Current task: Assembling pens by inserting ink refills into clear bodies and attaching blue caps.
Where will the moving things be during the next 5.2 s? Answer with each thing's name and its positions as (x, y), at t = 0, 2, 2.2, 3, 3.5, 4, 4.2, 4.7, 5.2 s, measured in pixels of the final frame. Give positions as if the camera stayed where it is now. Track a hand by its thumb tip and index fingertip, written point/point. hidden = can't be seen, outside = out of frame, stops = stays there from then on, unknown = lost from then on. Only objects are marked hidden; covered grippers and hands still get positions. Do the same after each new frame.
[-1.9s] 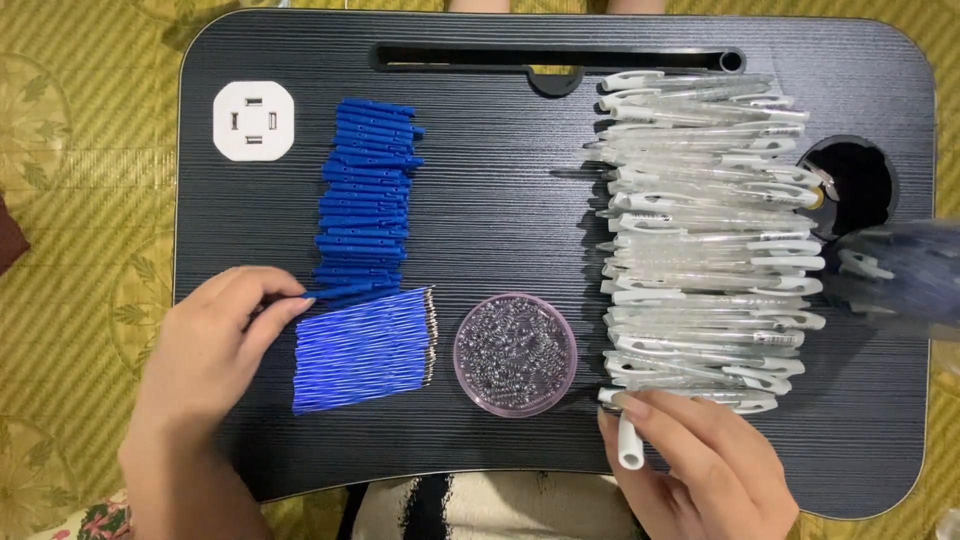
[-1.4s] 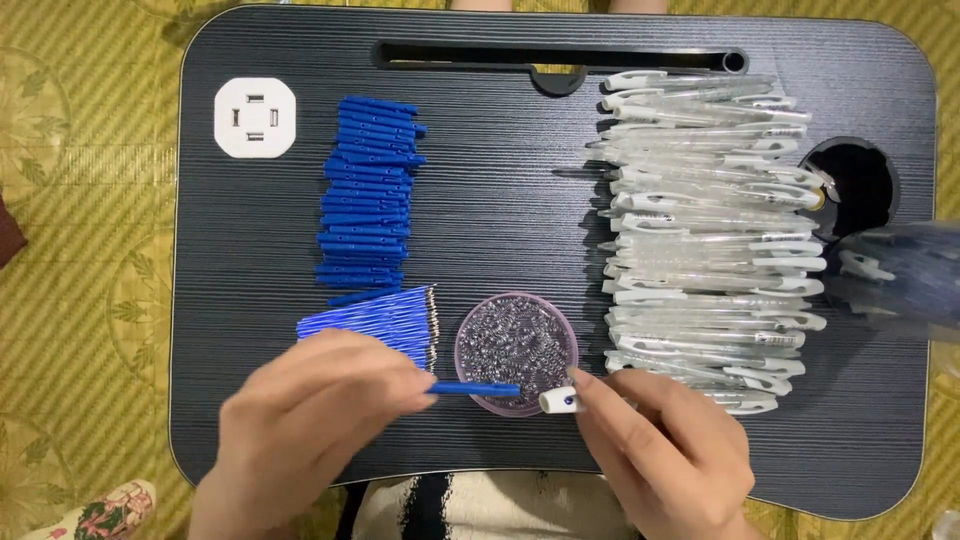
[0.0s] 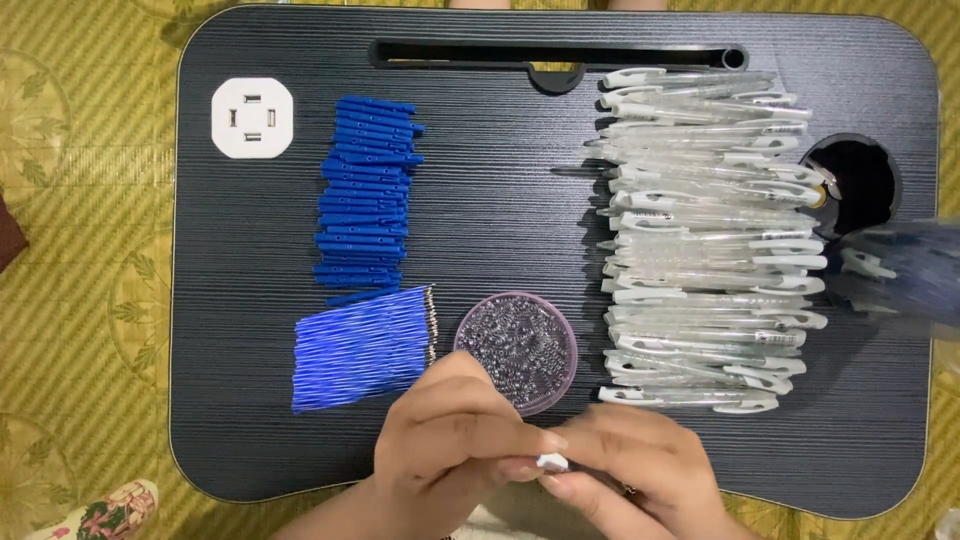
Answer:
clear pen body with white clip: (699, 402) (699, 402) (699, 402) (661, 411) (651, 410) (644, 412) (646, 414) (732, 414) (649, 384)
left hand: (540, 466)/(546, 446) (509, 441)/(521, 423) (507, 438)/(519, 420) (546, 362)/(544, 335) (529, 365)/(533, 356) (528, 367)/(540, 344) (535, 373)/(541, 351) (531, 383)/(541, 366) (547, 421)/(543, 395)

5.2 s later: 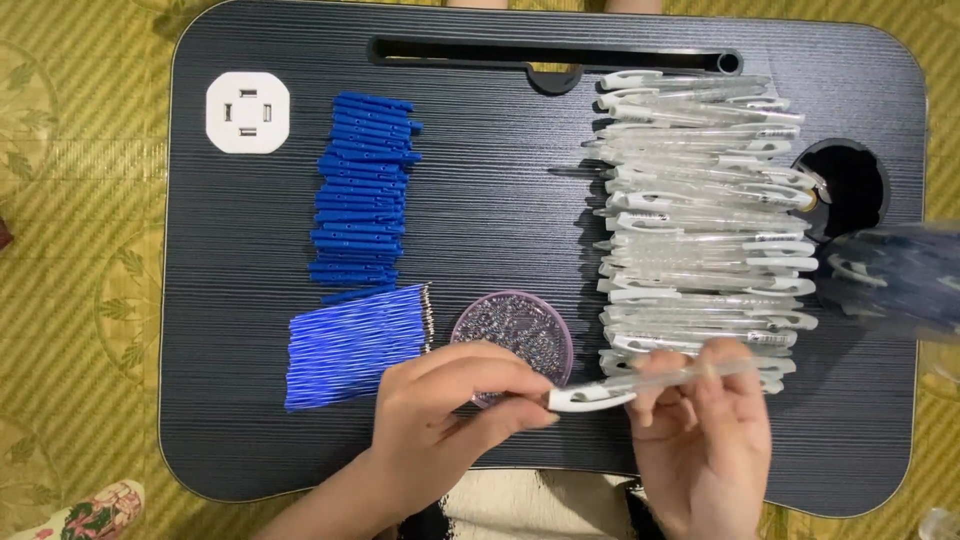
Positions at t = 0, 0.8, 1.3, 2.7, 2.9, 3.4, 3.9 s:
clear pen body with white clip: (653, 382) (702, 377) (691, 367) (654, 357) (639, 362) (633, 381) (662, 369)
blue pen cap: (357, 294) (357, 293) (319, 269) (362, 308) (391, 318) (405, 396) (520, 387)
blue ink refill: hidden hidden hidden (435, 351) (456, 366) (641, 364) (649, 365)
left hand: (546, 420)/(543, 394) (346, 306)/(346, 290) (303, 313)/(311, 288) (364, 372)/(368, 360) (393, 388)/(396, 365) (416, 420)/(426, 386) (477, 411)/(487, 390)
right hand: (713, 379)/(710, 373) (737, 350)/(724, 331) (736, 348)/(720, 322) (695, 356)/(704, 347) (678, 362)/(687, 349) (672, 354)/(661, 334) (701, 360)/(699, 354)

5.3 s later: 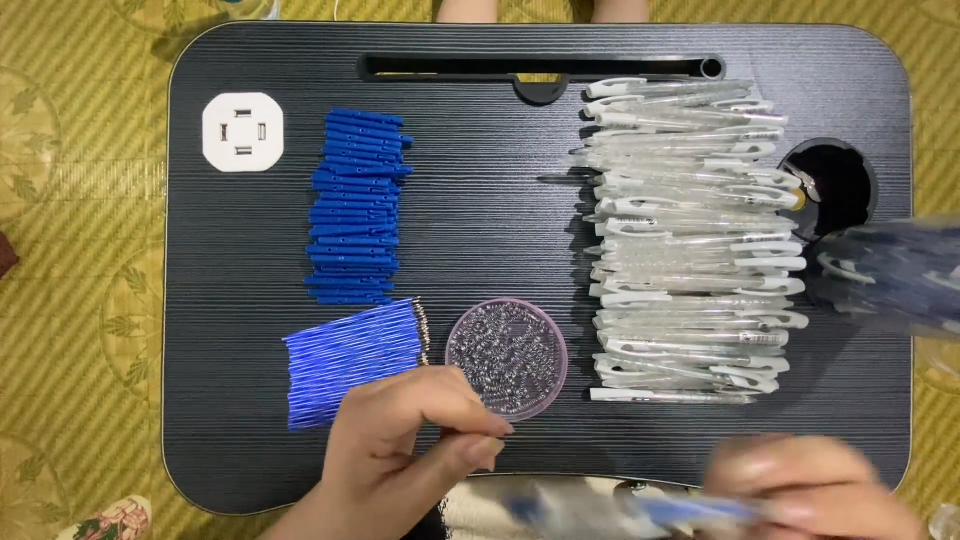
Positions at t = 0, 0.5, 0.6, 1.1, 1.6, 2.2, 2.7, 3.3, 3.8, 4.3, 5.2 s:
clear pen body with white clip: (670, 396) (670, 396) (670, 396) (670, 396) (623, 432) (592, 416) (589, 431) (635, 424) (642, 424) (570, 382) (642, 424)
small metal spring: hidden hidden hidden hidden hidden (533, 366) (524, 387) hidden hidden hidden hidden
blue ink refill: hidden hidden hidden hidden hidden hidden hidden hidden (373, 314) (453, 379) (639, 420)
left hand: (489, 446)/(482, 435) (530, 466)/(538, 450) (530, 462)/(536, 448) (518, 431)/(524, 423) (516, 350)/(517, 332) (522, 377)/(531, 344) (513, 385)/(504, 373) (428, 361)/(436, 339) (340, 338)/(330, 330) (412, 392)/(403, 379) (426, 402)/(320, 314)

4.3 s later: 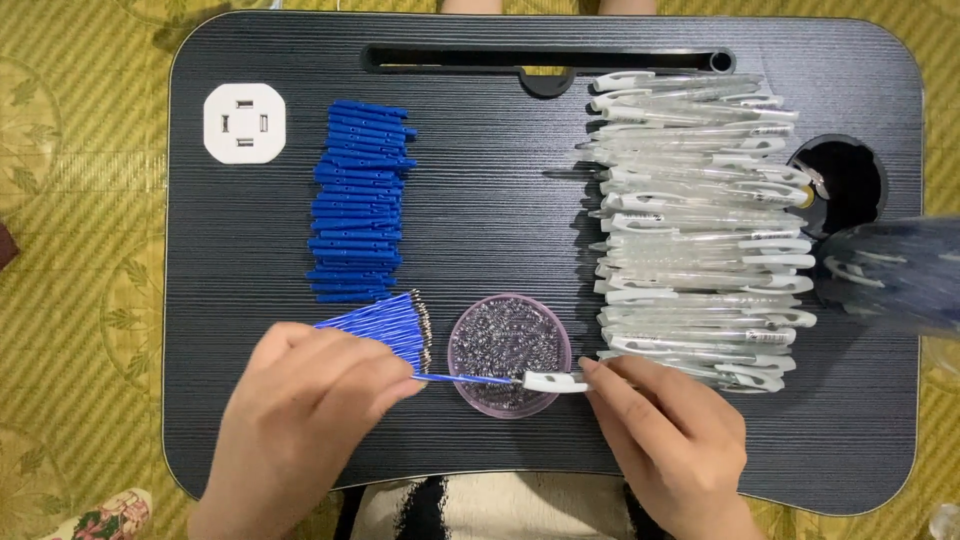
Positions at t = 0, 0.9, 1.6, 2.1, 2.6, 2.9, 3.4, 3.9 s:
clear pen body with white clip: (578, 382) (651, 425) (638, 430) (605, 415) (571, 388) (583, 422) (574, 448) (682, 434)
blue ink refill: (458, 378) (645, 420) (632, 424) hidden hidden hidden hidden hidden
blue pen cap: (351, 297) (351, 297) (371, 308) (387, 317) (499, 392) (486, 424) (522, 452) (686, 436)
pile of blue ink refills: (375, 330) (370, 351) (353, 328) stops
left hand: (416, 391)/(406, 377) (429, 399)/(321, 308) (360, 298)/(346, 249) (381, 314)/(372, 309) (466, 421)/(480, 387) (479, 450)/(455, 423) (528, 467)/(524, 457) (546, 484)/(550, 401)
right hand: (593, 389)/(594, 366) (622, 424)/(634, 397) (611, 430)/(631, 400) (598, 420)/(611, 390) (585, 395)/(582, 370) (583, 415)/(587, 416) (575, 470)/(554, 447) (668, 443)/(673, 411)

